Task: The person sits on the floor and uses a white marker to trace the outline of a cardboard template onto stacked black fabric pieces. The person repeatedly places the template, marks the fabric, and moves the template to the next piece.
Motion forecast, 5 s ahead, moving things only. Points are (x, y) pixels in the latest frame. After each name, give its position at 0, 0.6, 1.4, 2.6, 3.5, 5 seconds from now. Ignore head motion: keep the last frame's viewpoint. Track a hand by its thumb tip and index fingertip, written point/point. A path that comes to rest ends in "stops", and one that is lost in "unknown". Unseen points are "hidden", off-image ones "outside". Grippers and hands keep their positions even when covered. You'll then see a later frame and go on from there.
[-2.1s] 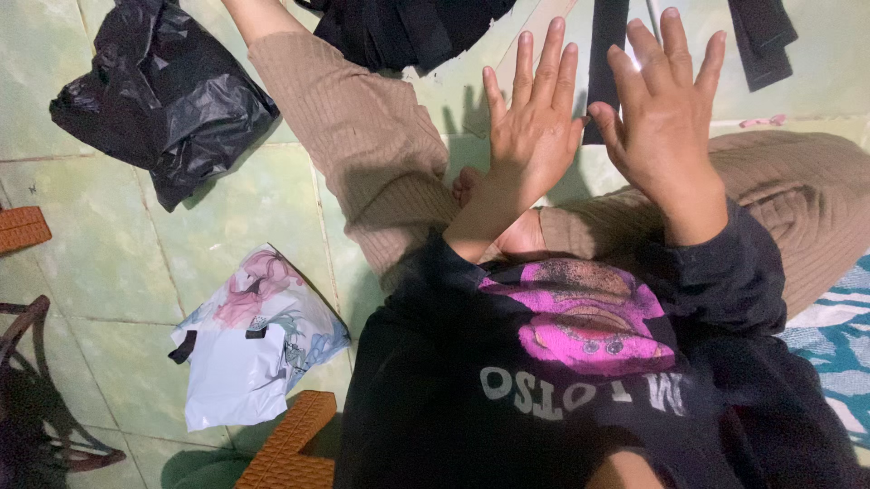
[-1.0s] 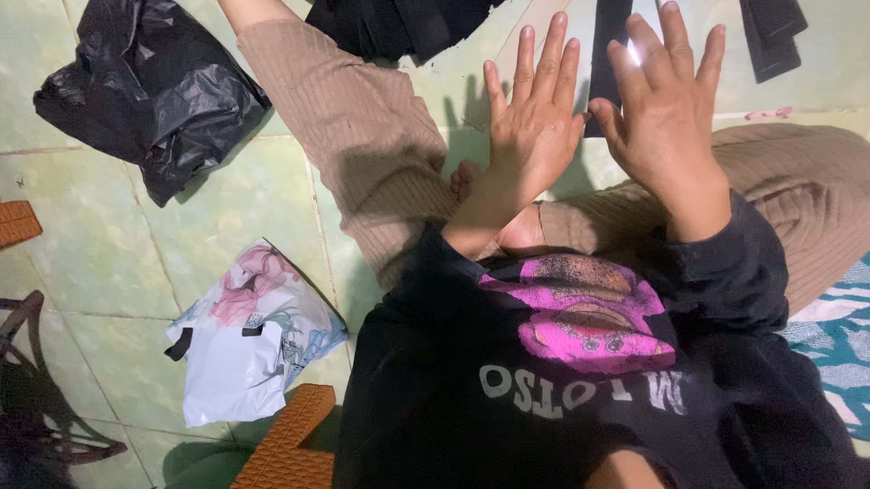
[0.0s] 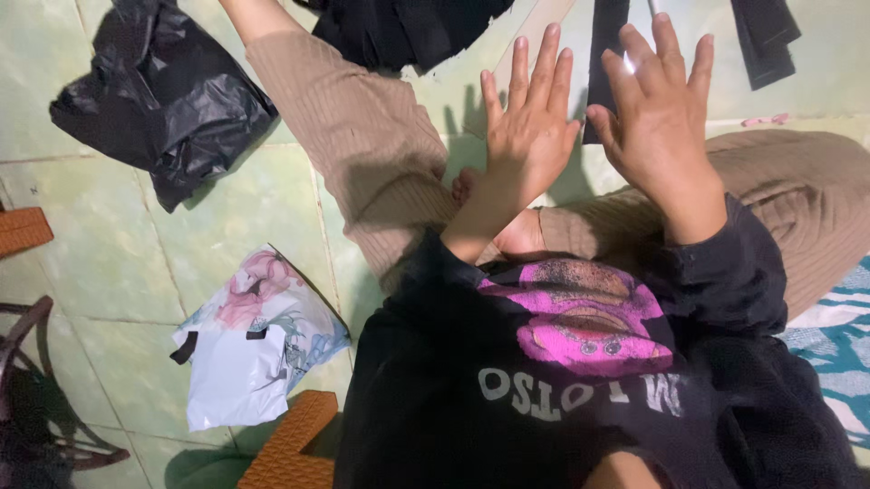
tan cardboard template: (511, 65) (541, 19) (557, 9) outside outside outside
white marker pen: (652, 11) (652, 11) (625, 26) (763, 8) (654, 48) (656, 49)
black fabric strip: (605, 48) (605, 48) (605, 48) (617, 16) outside outside
left hand: (577, 124)/(565, 50) (523, 104)/(502, 55) (529, 73)/(524, 66) outside outside outside
right hand: (598, 114)/(614, 67) (695, 32)/(718, 9) (638, 41)/(641, 32) (735, 34)/(737, 27) (646, 66)/(654, 46) (652, 67)/(661, 57)

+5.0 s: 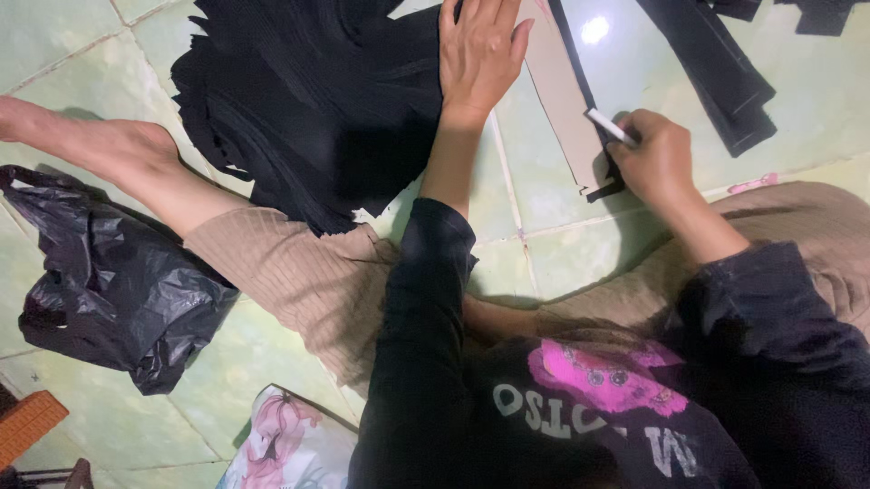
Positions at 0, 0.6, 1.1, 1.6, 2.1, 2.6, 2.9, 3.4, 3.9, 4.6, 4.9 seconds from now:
white marker pen: (613, 129) (607, 135) (606, 135) (605, 134) outside outside outside outside (625, 78) (613, 182) (614, 166)
left hand: (529, 20)/outside (530, 21)/outside (560, 102)/(535, 18) (562, 133)/(528, 28) (567, 130)/(534, 14) (564, 129)/(531, 19) (567, 132)/(530, 22) (568, 129)/(532, 21) (571, 123)/(538, 10) (585, 117)/(568, 28) (595, 160)/(601, 138)
right hand: (614, 144)/(621, 132) (598, 148)/(618, 135) (604, 148)/(618, 135) (614, 148)/(614, 133) outside outside outside outside (605, 78)/(604, 78) (631, 200)/(610, 164) (632, 193)/(619, 168)

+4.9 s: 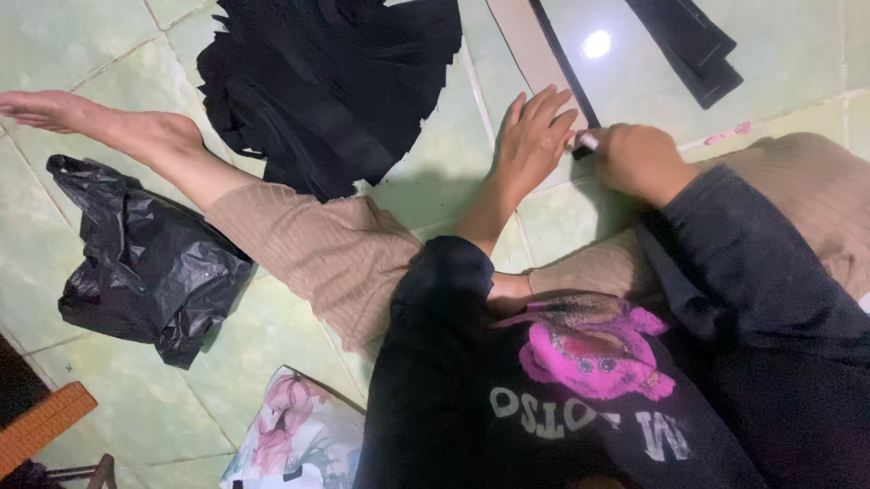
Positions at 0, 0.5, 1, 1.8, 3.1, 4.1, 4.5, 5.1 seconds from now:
tan cardboard template: (534, 58) (534, 58) (534, 58) (520, 85) (521, 195) stops
white marker pen: (589, 141) (614, 144) (620, 140) (595, 82) (532, 109) (619, 133) (600, 153) (554, 147)
black fabric strip: (561, 58) (561, 58) (561, 58) (549, 66) outside stops
black fabric strip: hidden hidden hidden hidden (306, 92) (571, 105) (590, 112) (557, 63)
left hand: (569, 134)/(572, 112) (571, 147)/(571, 124) (572, 150)/(571, 126) (575, 166)/(569, 113) (351, 126)/(349, 125) (499, 65)/(499, 54) (583, 80)/(579, 26) (468, 140)/(441, 127)
right hand: (607, 164)/(594, 144) (593, 150)/(600, 144) (601, 142)/(607, 143) (600, 93)/(598, 85) (541, 108)/(531, 98) (608, 159)/(591, 137) (614, 163)/(611, 158) (553, 162)/(547, 144)

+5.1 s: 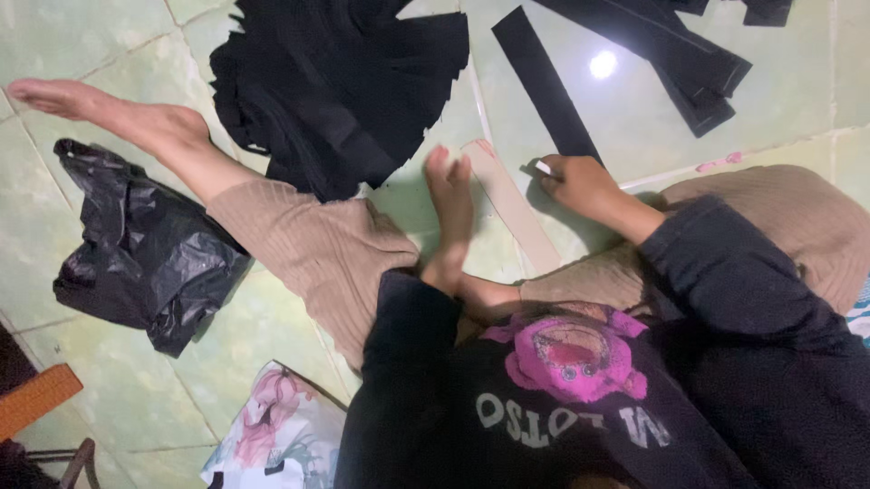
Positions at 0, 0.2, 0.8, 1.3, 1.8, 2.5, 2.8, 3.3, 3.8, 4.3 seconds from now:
tan cardboard template: (513, 208) (513, 208) (514, 123) (544, 92) (543, 97) (535, 92) (540, 88) (538, 84) (536, 83) (539, 91)
white marker pen: (546, 168) (538, 175) (550, 146) (588, 110) (582, 114) (572, 110) (598, 124) (593, 121) (587, 121) (581, 120)
left hand: (466, 158)/(441, 143) (511, 196)/(480, 180) (503, 111)/(498, 103) (496, 48)/(496, 20) (495, 49)/(495, 23) (510, 50)/(499, 21) (511, 40)/(499, 9) (510, 36)/(501, 5) (509, 34)/(499, 1) (542, 109)/(515, 39)
right hand: (545, 182)/(540, 166) (538, 189)/(535, 185) (540, 159)/(540, 120) (577, 125)/(577, 95) (572, 126)/(568, 93) (574, 127)/(567, 96) (593, 137)/(595, 125) (597, 132)/(587, 114) (582, 138)/(583, 116) (580, 142)/(583, 125)

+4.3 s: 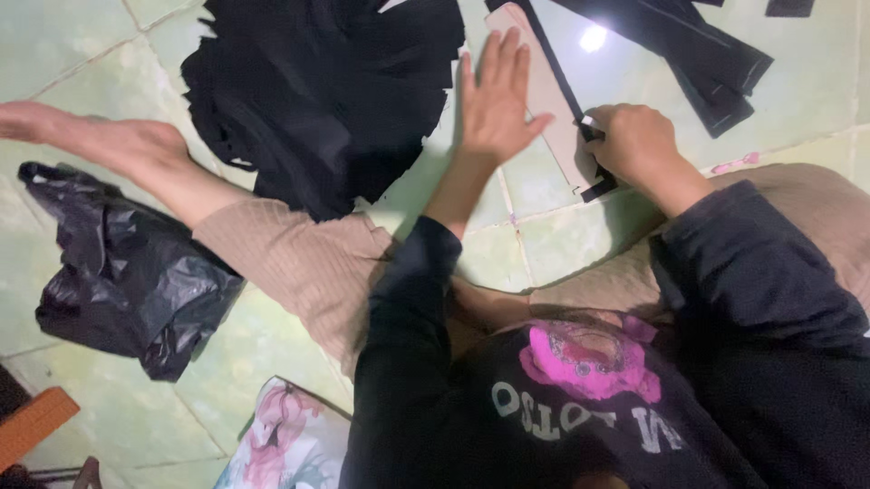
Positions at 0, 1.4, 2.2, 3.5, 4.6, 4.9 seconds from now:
tan cardboard template: (548, 99) (542, 91) (542, 91) (542, 91) (542, 91) (536, 79)
white marker pen: (591, 122) outside (570, 21) (625, 152) (641, 144) (600, 129)
left hand: (550, 114)/(518, 37) (551, 140)/(520, 43) (555, 136)/(523, 34) (578, 175)/(583, 159) (581, 174)/(586, 156) (582, 176)/(585, 136)
right hand: (590, 147)/(593, 127) outside (568, 21)/(571, 21) (616, 168)/(608, 159) (630, 145)/(630, 143) (603, 135)/(597, 122)

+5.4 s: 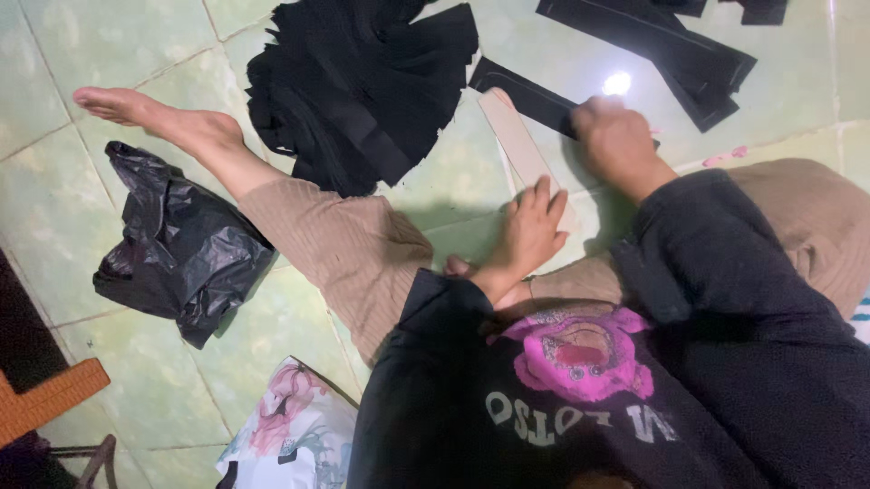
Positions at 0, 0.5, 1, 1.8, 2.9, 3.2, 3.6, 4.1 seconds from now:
tan cardboard template: (526, 160) (549, 138) (521, 165) (520, 192) (522, 205) (521, 208) (521, 210) (519, 149)
white marker pen: (636, 123) (693, 100) (576, 147) (545, 131) (583, 175) (583, 177) (582, 174) (559, 163)
black fabric strip: (555, 109) (602, 63) (602, 70) stops
black fabric strip: hidden hidden (326, 105) (528, 138) (556, 116) stops
left hand: (565, 233)/(563, 189) (395, 160)/(371, 134) (357, 133)/(356, 132) (511, 145)/(495, 114) (508, 167)/(493, 119) (498, 153)/(481, 125) (501, 160)/(500, 157) (478, 118)/(483, 114)
right hand: (584, 134)/(580, 117) (624, 80)/(627, 63) (516, 163)/(509, 145) (546, 144)/(534, 116) (515, 185)/(511, 161) (524, 183)/(512, 159) (515, 184)/(510, 161) (549, 172)/(541, 148)

